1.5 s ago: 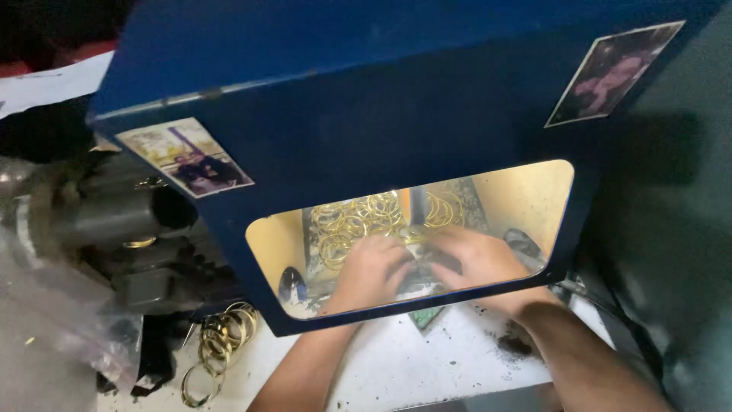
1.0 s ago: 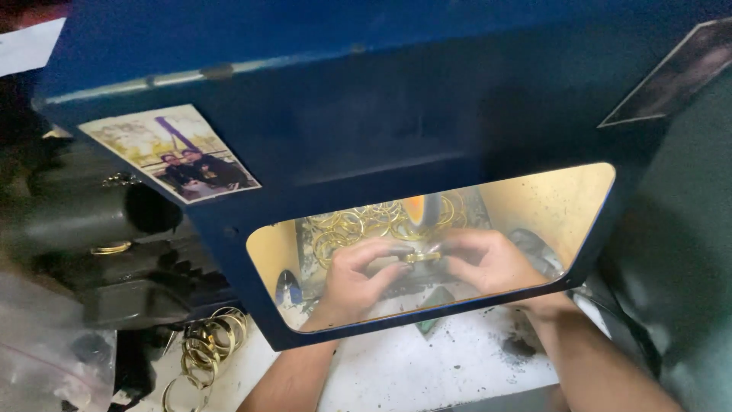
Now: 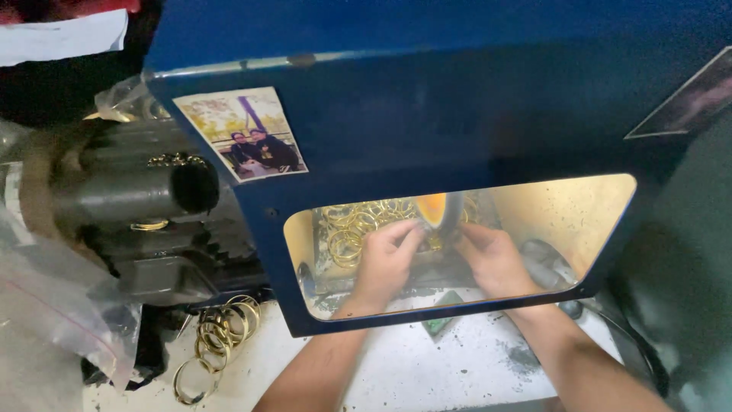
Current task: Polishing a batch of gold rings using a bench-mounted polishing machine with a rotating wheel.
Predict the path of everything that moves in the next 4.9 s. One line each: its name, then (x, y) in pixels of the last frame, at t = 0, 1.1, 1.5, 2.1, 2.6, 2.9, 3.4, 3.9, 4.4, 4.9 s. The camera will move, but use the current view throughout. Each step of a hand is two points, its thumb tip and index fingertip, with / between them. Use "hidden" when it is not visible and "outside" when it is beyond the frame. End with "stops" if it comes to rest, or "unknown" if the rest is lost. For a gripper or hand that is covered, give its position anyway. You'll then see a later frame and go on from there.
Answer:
gold bangle ring: (436, 237) (441, 238) (435, 235) (443, 249) (435, 237) (441, 249) (434, 237) (431, 237) (437, 253) (402, 240)
left hand: (425, 229)/(434, 231) (423, 234)/(428, 229) (420, 228)/(425, 225) (425, 250)/(429, 241) (414, 228)/(423, 228) (426, 254)/(428, 236) (417, 231)/(420, 226) (412, 229)/(418, 224) (428, 259)/(428, 245) (403, 242)/(403, 239)
right hand: (444, 236)/(437, 226) (454, 246)/(445, 230) (451, 238)/(443, 229) (459, 254)/(453, 244) (449, 232)/(437, 230) (459, 251)/(453, 248) (449, 241)/(438, 232) (444, 238)/(436, 238) (453, 263)/(447, 247) (441, 327)/(436, 317)

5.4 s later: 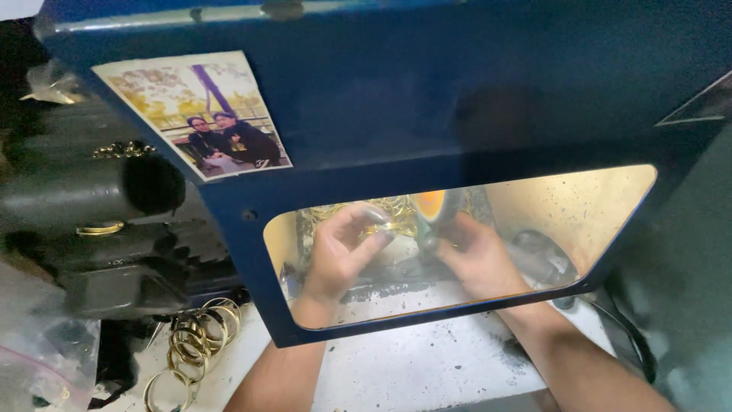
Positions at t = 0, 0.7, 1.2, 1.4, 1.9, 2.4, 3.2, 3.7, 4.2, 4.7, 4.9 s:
gold bangle ring: (387, 228) (389, 224) (385, 219) (391, 226) (433, 236) (423, 227) (430, 237) (432, 227) (429, 228) (432, 311) (432, 319)
green polishing compound block: (427, 237) (421, 246) (421, 251) (431, 281) (436, 298) stops
left hand: (388, 235)/(385, 220) (387, 227)/(389, 223) (390, 227)/(386, 204) (398, 232)/(397, 211) (421, 246)/(423, 229) (408, 223)/(419, 218) (412, 238)/(420, 226) (415, 221)/(425, 217) (408, 219)/(416, 215) (430, 314)/(439, 294) (430, 318)/(433, 307)
right hand: (426, 245)/(426, 223) (418, 258)/(420, 233) (422, 261)/(423, 225) (415, 304)/(397, 263) (444, 241)/(440, 224) (440, 230)/(430, 219) (436, 235)/(428, 234) (443, 232)/(434, 224) (438, 226)/(426, 227) (439, 334)/(455, 343) (433, 341)/(445, 350)

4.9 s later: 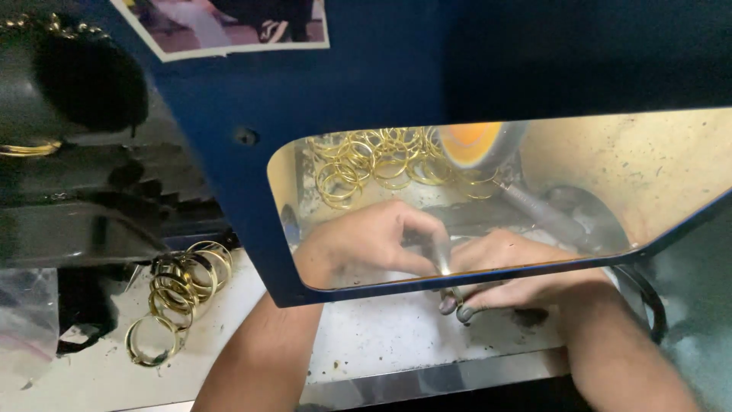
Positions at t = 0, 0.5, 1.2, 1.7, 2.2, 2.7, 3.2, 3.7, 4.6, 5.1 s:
gold bangle ring: (450, 280) (458, 211) (451, 183) (459, 192) (445, 178) (447, 243) (444, 273) (446, 267) (452, 183) (456, 188)
left hand: (445, 278)/(449, 266) (445, 223)/(449, 202) (431, 172)/(441, 166) (441, 196)/(445, 179) (428, 168)/(429, 158) (438, 244)/(450, 219) (438, 271)/(447, 252) (439, 260)/(447, 244) (435, 176)/(444, 169) (433, 191)/(447, 179)
right hand: (451, 305)/(463, 314) (481, 227)/(463, 218) (471, 178)/(460, 187) (475, 190)/(467, 192) (460, 178)/(451, 183) (470, 272)/(471, 276) (454, 311)/(463, 309) (454, 303)/(465, 303) (470, 181)/(458, 164) (473, 190)/(463, 189)

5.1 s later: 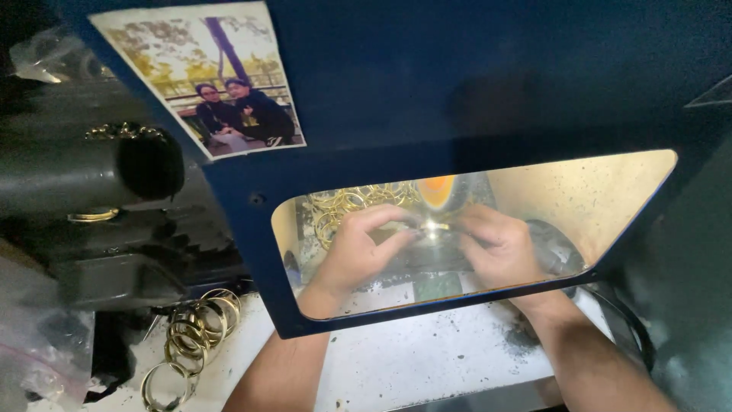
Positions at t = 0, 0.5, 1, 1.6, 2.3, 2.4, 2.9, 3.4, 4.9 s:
left hand: (414, 230)/(425, 219) (411, 212)/(417, 211) (418, 231)/(421, 214) (419, 241)/(424, 220) (409, 215)/(418, 209) (417, 215)/(426, 212) (413, 216)/(423, 213) (415, 240)/(418, 222) (409, 212)/(411, 207)

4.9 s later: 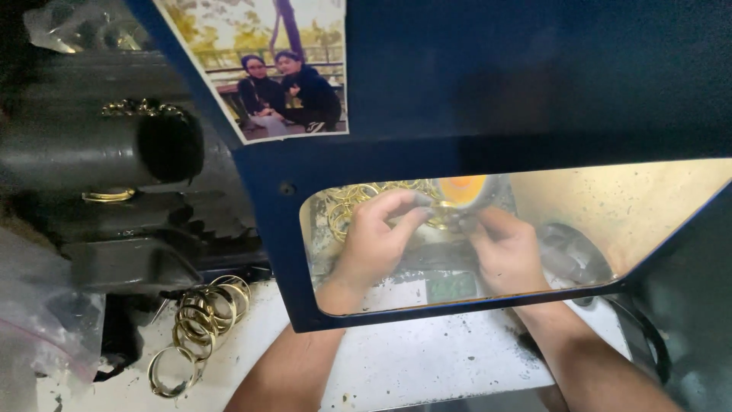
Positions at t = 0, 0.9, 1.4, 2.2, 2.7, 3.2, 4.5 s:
gold bangle ring: (448, 214) (455, 221) (453, 220) (442, 304) (446, 303) (454, 234) (453, 223)
left hand: (428, 208)/(430, 203) (443, 223)/(453, 215) (435, 213)/(442, 201) (433, 299)/(444, 287) (439, 300)/(448, 285) (451, 227)/(445, 215) (444, 215)/(432, 211)
right hand: (463, 218)/(454, 221) (473, 221)/(459, 214) (471, 215)/(457, 214) (455, 328)/(471, 336) (457, 333)/(473, 334) (457, 263)/(447, 261) (456, 232)/(456, 225)

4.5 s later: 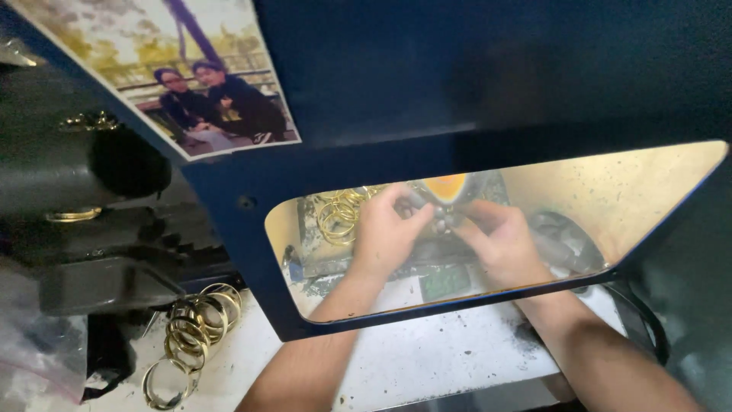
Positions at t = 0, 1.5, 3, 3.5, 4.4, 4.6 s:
gold bangle ring: (443, 217) (437, 297) (414, 233) (425, 233) (440, 223) (440, 222)
green polishing compound block: (445, 282) hidden (454, 223) (442, 265) (445, 275) (445, 275)
left hand: (434, 210)/(421, 207) (435, 298)/(445, 275) (414, 247)/(412, 223) (423, 250)/(422, 225) (422, 229)/(427, 217) (423, 230)/(425, 216)
right hand: (446, 227)/(446, 220) (450, 319)/(449, 332) (442, 241)/(447, 206) (436, 249)/(442, 225) (455, 230)/(458, 212) (454, 231)/(458, 212)

